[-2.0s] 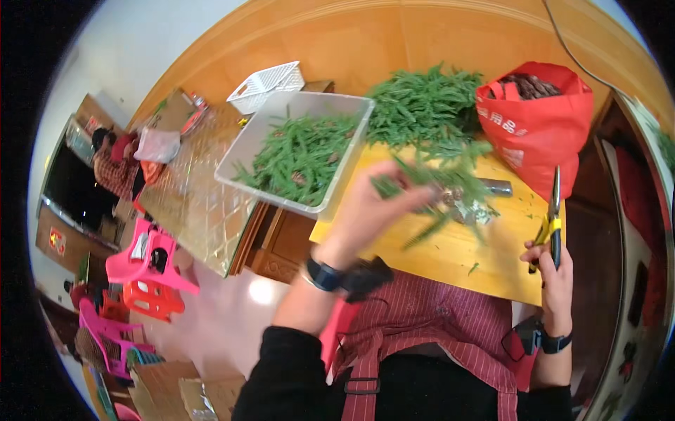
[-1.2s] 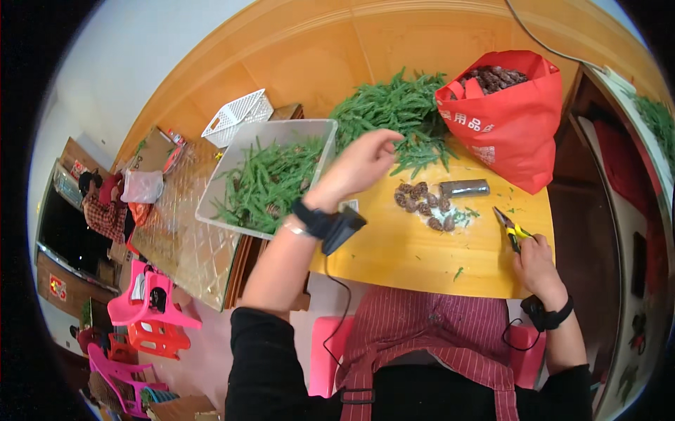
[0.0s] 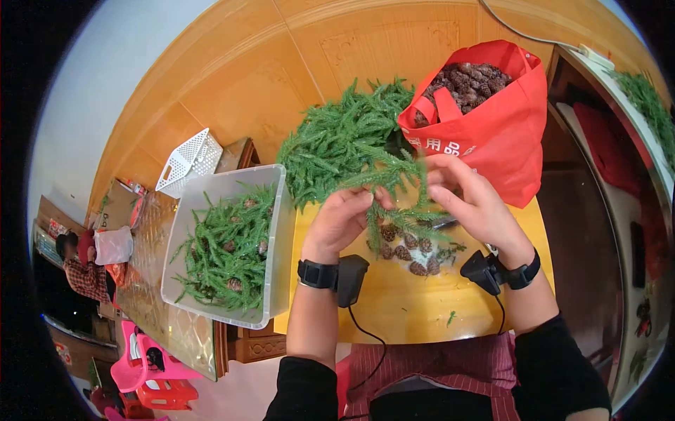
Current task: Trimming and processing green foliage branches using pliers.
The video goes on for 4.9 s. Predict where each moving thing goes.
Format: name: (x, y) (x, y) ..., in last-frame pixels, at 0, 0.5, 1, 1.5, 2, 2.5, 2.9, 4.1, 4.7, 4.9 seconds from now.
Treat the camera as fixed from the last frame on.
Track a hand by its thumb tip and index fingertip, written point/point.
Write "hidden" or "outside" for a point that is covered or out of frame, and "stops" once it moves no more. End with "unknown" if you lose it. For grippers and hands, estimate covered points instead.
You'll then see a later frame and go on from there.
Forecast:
small green foliage ring: (399, 195) (393, 193) (391, 197) (394, 204) (396, 199) (398, 202) (398, 201) (405, 203) stops
left hand: (370, 196)/(380, 198) (388, 216)/(386, 193) (384, 202)/(381, 189) (386, 200)/(389, 190) (394, 207)/(393, 191) (394, 213)/(386, 191) (392, 207)/(389, 192) (397, 217)/(392, 208) stops
right hand: (434, 192)/(426, 168) (429, 196)/(419, 179) (416, 206)/(411, 174) (413, 224)/(403, 175) (419, 217)/(406, 166) (422, 214)/(408, 173) (421, 214)/(402, 172) (432, 203)/(418, 176) (430, 205)/(420, 180) (431, 203)/(422, 182)

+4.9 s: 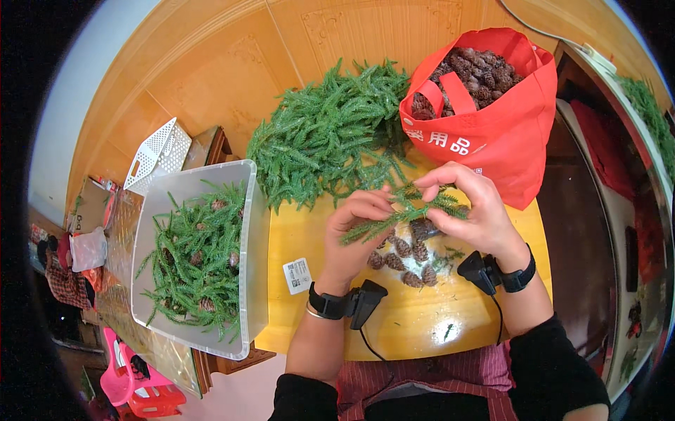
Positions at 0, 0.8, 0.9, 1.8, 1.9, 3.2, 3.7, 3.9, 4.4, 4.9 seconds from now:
small green foliage ring: (405, 213) (400, 222) (400, 223) (452, 310) stops
small brown pine cone: hidden hidden hidden (383, 230) (386, 232) (384, 231) (372, 210) (377, 215) (380, 211) (389, 211)
short thin brown wire: hidden hidden hidden hidden hidden (390, 191) (388, 219) (391, 220) (395, 211) (399, 207)
left hand: (393, 227)/(383, 219) (389, 229)/(376, 205) (392, 231)/(375, 204) (393, 229)/(392, 219) (395, 234)/(392, 223) (387, 243)/(379, 220) (388, 227)/(368, 189) (388, 235)/(370, 197) (385, 223)/(372, 194) (388, 220)/(381, 197)
right hand: (433, 212)/(425, 186) (429, 208)/(430, 202) (429, 209)/(428, 202) (452, 265)/(449, 251) (431, 238)/(428, 227) (401, 159)/(396, 158) (413, 224)/(427, 218) (409, 226)/(423, 222) (411, 215)/(425, 214) (411, 210)/(427, 207)

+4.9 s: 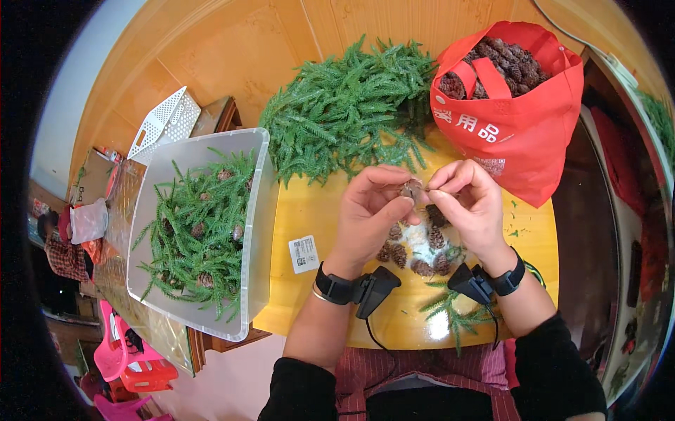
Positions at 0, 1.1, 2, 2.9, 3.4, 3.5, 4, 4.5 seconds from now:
small brown pine cone: (411, 192) (414, 221) (412, 197) (423, 215) (427, 211) (427, 211) (424, 209) (424, 202)
short thin brown wire: (422, 188) (423, 205) (411, 184) (432, 195) (436, 194) (436, 194) (432, 195) (424, 185)
left hand: (410, 201)/(403, 176) (393, 208)/(410, 201) (413, 201)/(419, 168) (428, 219)/(443, 203) (424, 218)/(433, 203) (421, 217)/(430, 200) (424, 216)/(427, 202) (425, 211)/(424, 189)
right hand: (434, 193)/(451, 192) (438, 200)/(435, 196) (433, 196)/(438, 193) (438, 213)/(432, 202) (442, 204)/(434, 198) (445, 203)/(435, 198) (438, 203)/(433, 196) (434, 195)/(437, 193)

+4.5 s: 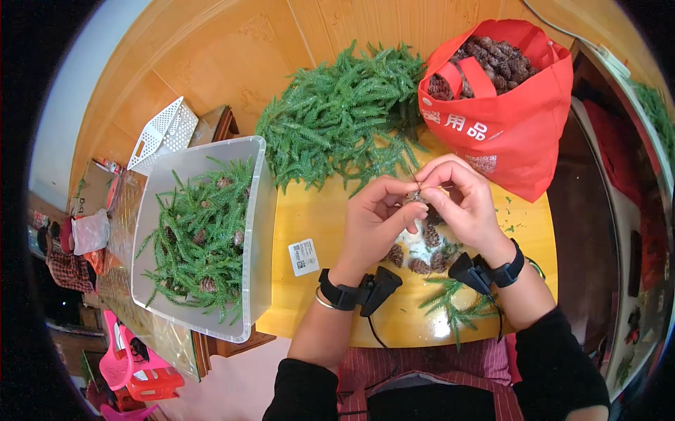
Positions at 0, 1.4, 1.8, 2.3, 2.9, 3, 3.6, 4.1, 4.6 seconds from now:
yellow and black pliers: hidden (508, 250) (548, 276) (524, 352) (524, 346) (524, 343) (521, 334) (522, 331) (527, 314)
small brown pine cone: (416, 200) (454, 353) (441, 363) (449, 378) (451, 370) (452, 370) (461, 359) (462, 360) (427, 333)
short thin brown wire: (416, 183) (458, 337) (440, 343) (452, 359) (452, 335) (453, 334) (456, 311) (460, 311) hidden
left hand: (418, 209)/(415, 188) (440, 363)/(443, 338) (420, 369)/(434, 341) (428, 388)/(447, 351) (434, 371)/(444, 353) (438, 372)/(447, 354) (450, 361)/(458, 336) (454, 363)/(455, 349) (425, 320)/(414, 281)
right hand: (425, 193)/(428, 190) (517, 274)/(523, 246) (548, 299)/(539, 302) (520, 376)/(534, 359) (522, 366)/(541, 358) (522, 364)/(544, 356) (520, 356)/(540, 349) (521, 353)/(534, 345) (538, 342)/(528, 332)

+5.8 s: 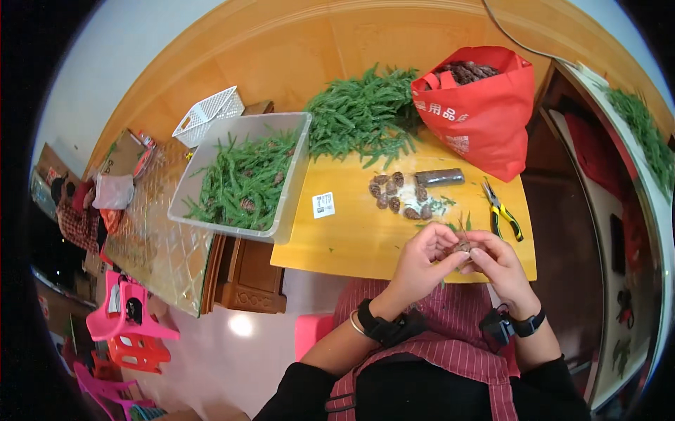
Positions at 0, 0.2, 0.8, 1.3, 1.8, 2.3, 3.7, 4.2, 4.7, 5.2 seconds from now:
small green foliage ring: (451, 242) (451, 242) (449, 241) (435, 202) (441, 213) (440, 221) (457, 217) (445, 194) (445, 200) (441, 202)
small brown pine cone: (462, 248) (467, 245) (502, 218) (488, 225) (485, 231) (481, 231) (499, 219) (532, 193) (477, 244) (463, 236)
short thin brown wire: (462, 232) (472, 224) (503, 198) hidden hidden hidden (491, 188) hidden hidden hidden
left hand: (461, 256)/(455, 239) (462, 252)/(459, 236) (452, 256)/(451, 244) (421, 219)/(431, 213) (455, 222)/(426, 161) (435, 206)/(433, 194) (454, 223)/(441, 173) (433, 203)/(428, 186) (429, 199)/(424, 185) (425, 199)/(421, 186)
right hand: (474, 250)/(462, 230) (472, 252)/(465, 233) (506, 219)/(504, 203) (492, 226)/(485, 211) (483, 243)/(485, 224) (480, 244)/(485, 225) (500, 220)/(489, 208) (527, 198)/(523, 179) (476, 257)/(478, 238) (470, 250)/(461, 226)

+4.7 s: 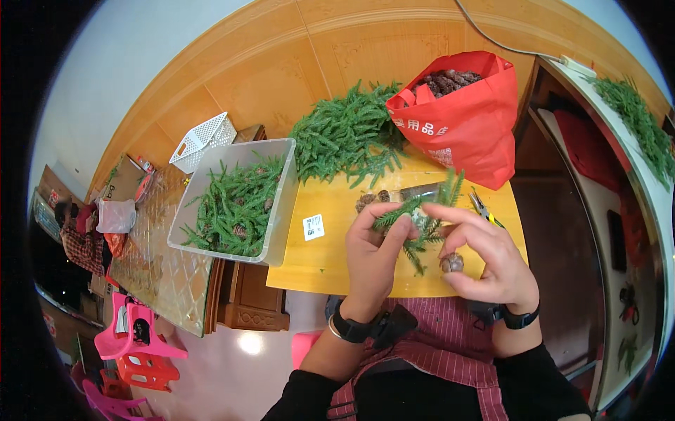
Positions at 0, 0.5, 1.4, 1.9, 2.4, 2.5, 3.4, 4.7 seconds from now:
small green foliage ring: (420, 221) (417, 223) (412, 209) (424, 215) (422, 221) (423, 220) (415, 243) (419, 264)
small brown pine cone: (451, 263) (438, 255) (430, 231) (433, 228) (430, 232) (432, 231) (428, 246) hidden
left hand: (404, 221)/(398, 207) (400, 221)/(396, 208) (409, 230)/(400, 220) (416, 236)/(410, 220) (417, 235)/(415, 221) (416, 234)/(416, 221) (427, 258)/(414, 246) (424, 279)/(415, 269)
right hand: (451, 276)/(451, 258) (446, 269)/(435, 246) (435, 241)/(433, 214) (440, 236)/(453, 212) (437, 237)/(454, 209) (437, 236)/(454, 207) (433, 252)/(446, 198) (433, 274)/(433, 239)

